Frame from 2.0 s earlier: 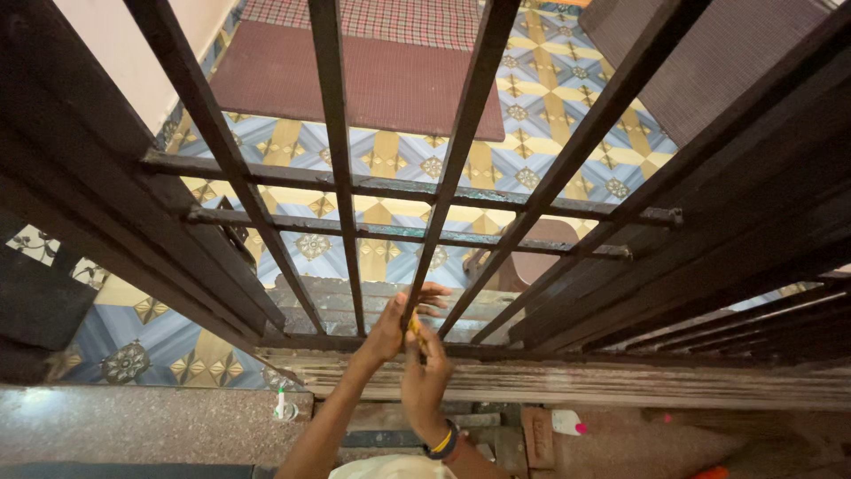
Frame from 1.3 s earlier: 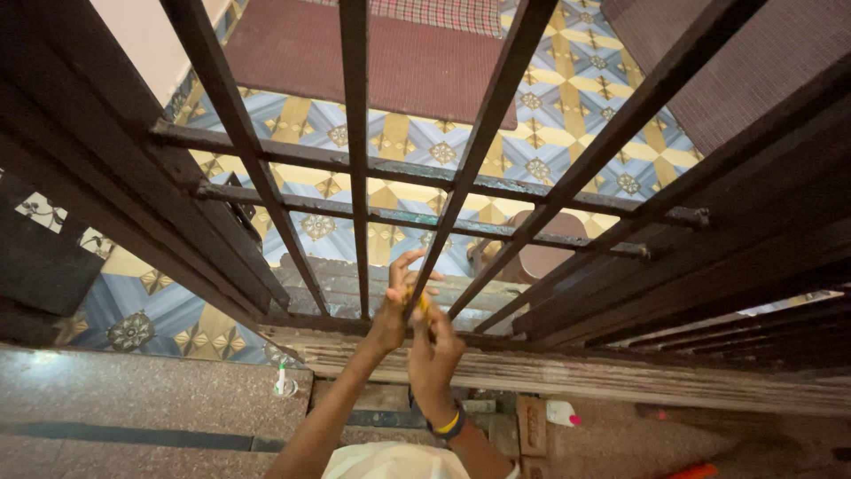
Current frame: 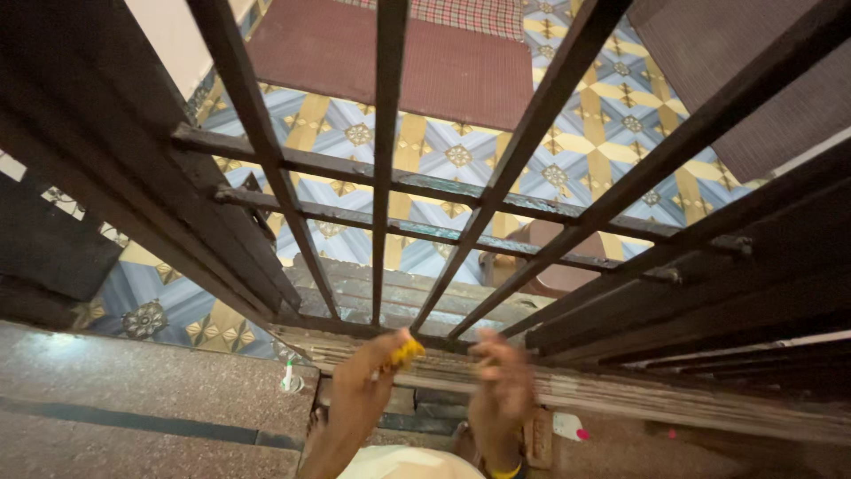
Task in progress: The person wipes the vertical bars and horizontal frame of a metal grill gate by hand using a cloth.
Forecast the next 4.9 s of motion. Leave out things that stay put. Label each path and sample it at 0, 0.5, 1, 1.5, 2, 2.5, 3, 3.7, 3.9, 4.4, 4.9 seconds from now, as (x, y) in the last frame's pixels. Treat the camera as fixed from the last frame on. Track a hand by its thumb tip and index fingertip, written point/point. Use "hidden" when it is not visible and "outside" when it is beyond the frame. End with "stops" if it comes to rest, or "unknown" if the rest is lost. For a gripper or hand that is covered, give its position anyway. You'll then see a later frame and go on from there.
yellow cloth: (406, 353) (402, 326) (416, 302) (405, 323) (420, 320) (421, 303) (409, 324) (416, 304) (404, 333) (403, 335) (417, 323)
left hand: (398, 363)/(403, 335) (403, 335)/(396, 306) (421, 311)/(403, 281) (407, 333)/(396, 303) (415, 325)/(411, 304) (417, 311)/(409, 275) (403, 335)/(403, 303) (416, 316)/(407, 291) (403, 352)/(398, 327) (401, 360)/(395, 328) (416, 335)/(406, 320)
right hand: (489, 370)/(483, 356) (546, 316)/(554, 306) (551, 313)/(553, 304) (545, 308)/(549, 300) (550, 312)/(555, 303) (551, 311)/(556, 303) (551, 309)/(557, 303) (546, 310)/(549, 302) (543, 307)/(549, 303) (546, 310)/(550, 301) (549, 311)/(552, 300)

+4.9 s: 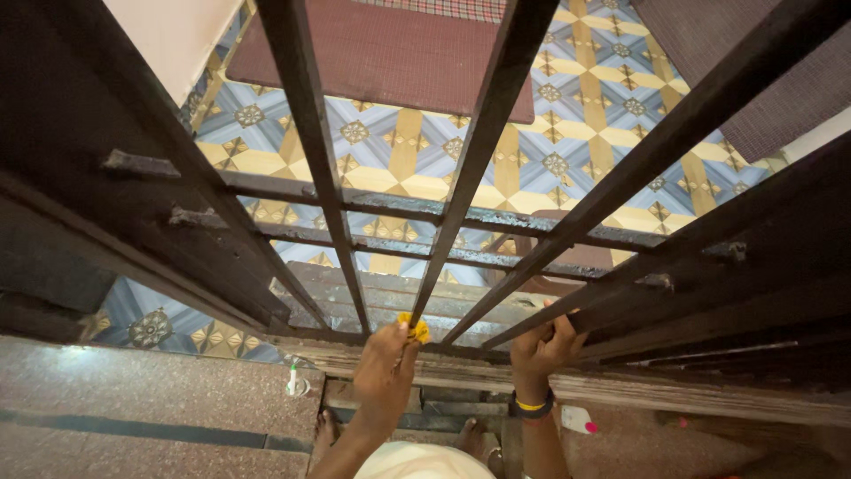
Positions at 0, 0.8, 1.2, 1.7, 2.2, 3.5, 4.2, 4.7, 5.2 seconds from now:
yellow cloth: (415, 329) (421, 308) (416, 328) (421, 303) (374, 336) (375, 337) (374, 333) (374, 292) (376, 312)
left hand: (414, 341)/(404, 326) (434, 312)/(413, 318) (417, 332)/(414, 337) (417, 309)/(416, 317) (378, 336)/(371, 336) (368, 337)/(362, 332) (384, 344)/(368, 314) (376, 309)/(365, 274) (377, 314)/(357, 288)

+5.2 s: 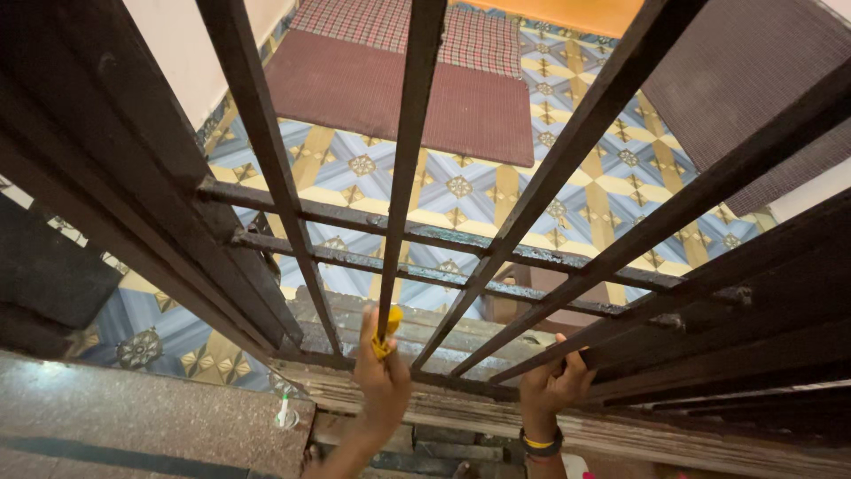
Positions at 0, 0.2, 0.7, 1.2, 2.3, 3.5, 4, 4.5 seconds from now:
yellow cloth: (387, 333) (382, 347) (396, 290) (387, 341) (372, 313) (372, 361) (410, 420) (421, 384)
left hand: (387, 335)/(369, 308) (389, 352)/(369, 324) (404, 300)/(388, 261) (389, 349)/(379, 314) (399, 326)/(374, 288) (367, 372)/(368, 341) (395, 423)/(393, 385) (404, 396)/(386, 363)
right hand: (561, 347)/(565, 336) (562, 347)/(567, 338) (564, 346)/(566, 337) (566, 345)/(570, 336) (557, 349)/(558, 342) (553, 349)/(555, 340) (463, 422)/(488, 409) (429, 400)/(425, 385)

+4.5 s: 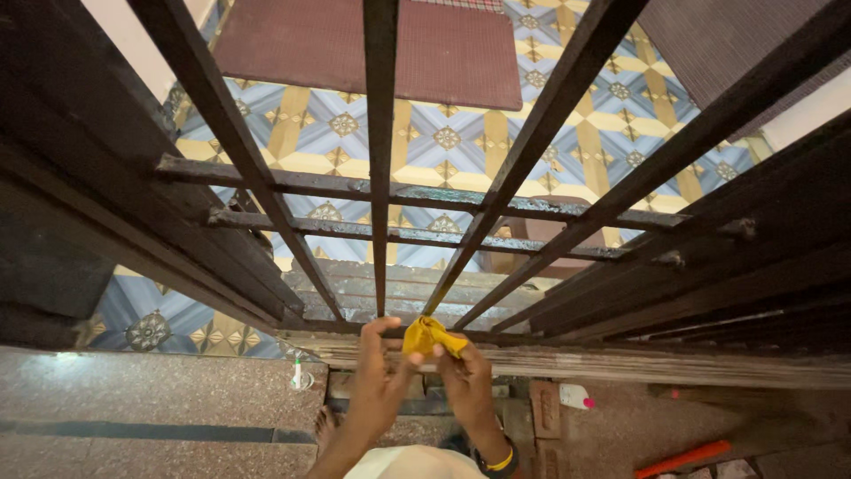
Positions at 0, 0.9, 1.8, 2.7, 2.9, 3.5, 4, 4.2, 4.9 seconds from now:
yellow cloth: (431, 338) (427, 346) (413, 323) (414, 325) (419, 311) (437, 284) (393, 332) (425, 294) (429, 289)
left hand: (416, 351)/(396, 322) (411, 351)/(406, 343) (324, 296)/(371, 272) (334, 299)/(384, 288) (334, 298)/(384, 285) (344, 288)/(388, 282) (332, 287)/(375, 286) (337, 285)/(380, 286) (338, 275)/(392, 279)
right hand: (439, 352)/(435, 339) (431, 350)/(431, 334) (404, 326)/(411, 312) (404, 322)/(402, 307) (406, 313)/(409, 291) (425, 281)/(428, 259) (386, 336)/(394, 315) (426, 294)/(432, 288) (416, 281)/(438, 270)

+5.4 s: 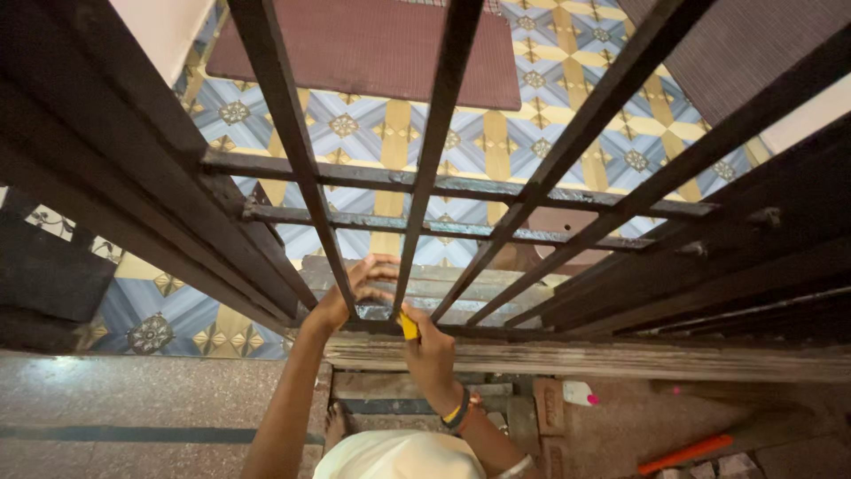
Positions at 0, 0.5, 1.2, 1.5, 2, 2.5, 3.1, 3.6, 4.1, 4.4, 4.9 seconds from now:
yellow cloth: (408, 325) (404, 325) (410, 311) (377, 340) (369, 315) (375, 339) (451, 312) (499, 260) (476, 276) (502, 247) (438, 318)
left hand: (370, 257)/(396, 261) (357, 253)/(386, 255) (363, 260)/(389, 256) (360, 258)/(375, 242) (356, 262)/(366, 239) (352, 260)/(361, 238) (344, 261)/(377, 269) (347, 261)/(377, 270) (350, 258)/(379, 268) (349, 260)/(379, 267) (348, 265)/(382, 268)
right hand: (412, 329)/(408, 304) (417, 340)/(405, 312) (418, 335)/(406, 309) (396, 363)/(376, 344) (383, 339)/(368, 311) (390, 354)/(375, 337) (453, 310)/(462, 297) (514, 259)/(516, 250) (460, 277)/(472, 276) (494, 255)/(498, 254) (436, 322)/(433, 319)

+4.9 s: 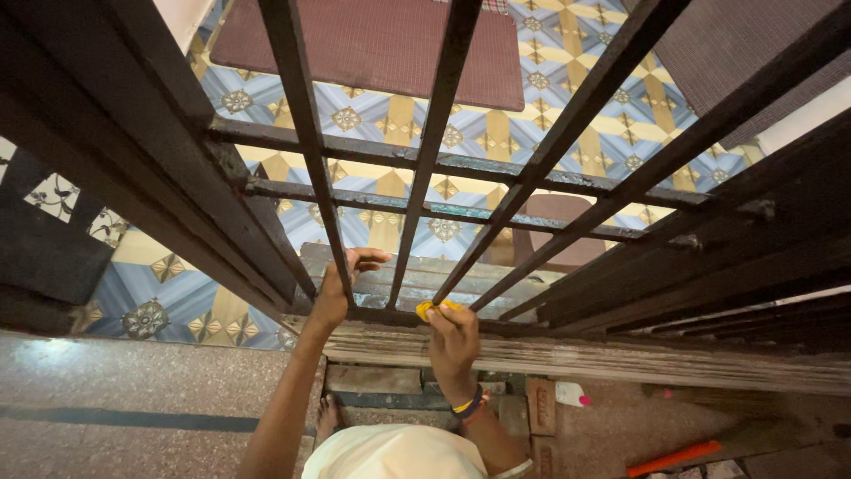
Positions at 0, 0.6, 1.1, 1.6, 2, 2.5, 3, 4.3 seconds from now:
yellow cloth: (436, 310) (471, 270) (481, 311) (497, 290) (537, 256) (459, 317) (593, 253) (600, 270)
left hand: (348, 253)/(381, 258) (354, 254)/(380, 256) (349, 245)/(375, 249) (348, 241)/(363, 239) (349, 243)/(356, 233) (311, 269)/(350, 264) (292, 277)/(320, 291) (351, 304)/(329, 279)
right hand: (434, 314)/(431, 311) (465, 285)/(467, 280) (475, 319)/(482, 316) (494, 285)/(502, 286) (534, 252)/(541, 252) (455, 324)/(455, 314) (591, 251)/(603, 253) (605, 267)/(623, 265)

